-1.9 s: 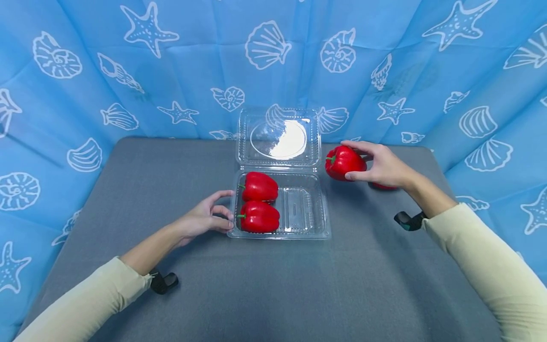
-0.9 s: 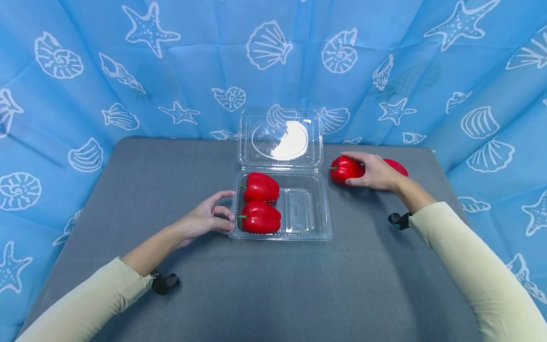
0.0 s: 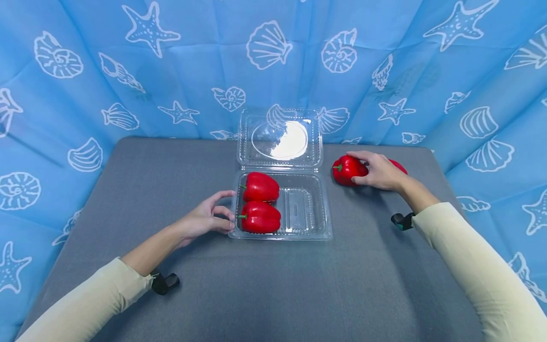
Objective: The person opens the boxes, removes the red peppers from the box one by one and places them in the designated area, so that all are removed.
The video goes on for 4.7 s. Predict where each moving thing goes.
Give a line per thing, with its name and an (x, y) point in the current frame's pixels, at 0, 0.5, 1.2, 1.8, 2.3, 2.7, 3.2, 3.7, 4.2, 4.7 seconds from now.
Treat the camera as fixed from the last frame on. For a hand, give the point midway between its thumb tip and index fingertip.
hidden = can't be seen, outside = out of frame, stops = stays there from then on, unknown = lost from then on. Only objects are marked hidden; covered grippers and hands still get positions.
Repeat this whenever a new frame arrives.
red bell pepper: (261, 218) (261, 218) (261, 218) (261, 218) (261, 218) (261, 218) (260, 217) (262, 218) (266, 218) (273, 217)
right hand: (356, 167) (358, 156) (315, 181) (286, 209) (275, 218) (269, 216) (267, 216) (267, 216) (272, 215) (279, 215)

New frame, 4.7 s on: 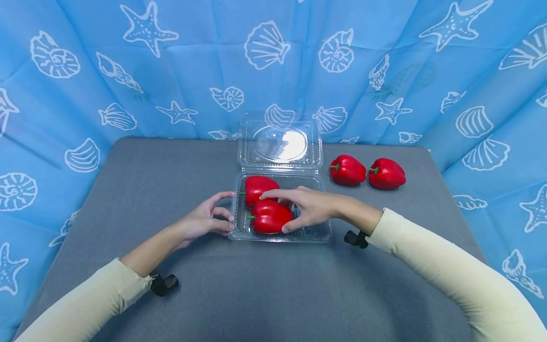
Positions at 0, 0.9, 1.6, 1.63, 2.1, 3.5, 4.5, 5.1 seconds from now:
red bell pepper: (272, 217) (303, 212) (347, 201) (349, 201) (377, 197) (393, 199) stops
right hand: (278, 214) (312, 210) (357, 202) (359, 201) (386, 195) (408, 198) (416, 183) (372, 162)

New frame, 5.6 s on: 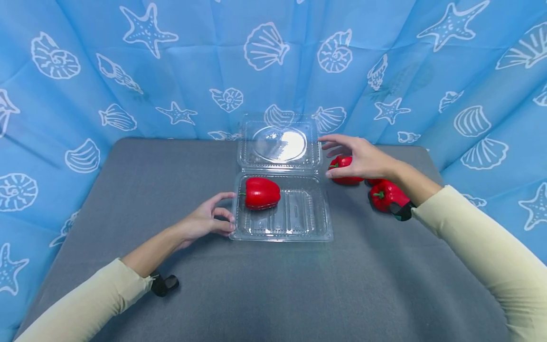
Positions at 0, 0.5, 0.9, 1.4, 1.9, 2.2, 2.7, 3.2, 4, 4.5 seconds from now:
red bell pepper: (262, 192) (262, 192) (262, 192) (262, 192) (261, 195) (261, 196) (264, 196) (278, 199) (320, 190) (344, 186)
right hand: (327, 158) (293, 175) (278, 185) (270, 190) (266, 194) (265, 196) (269, 195) (284, 198) (328, 191) (352, 186)

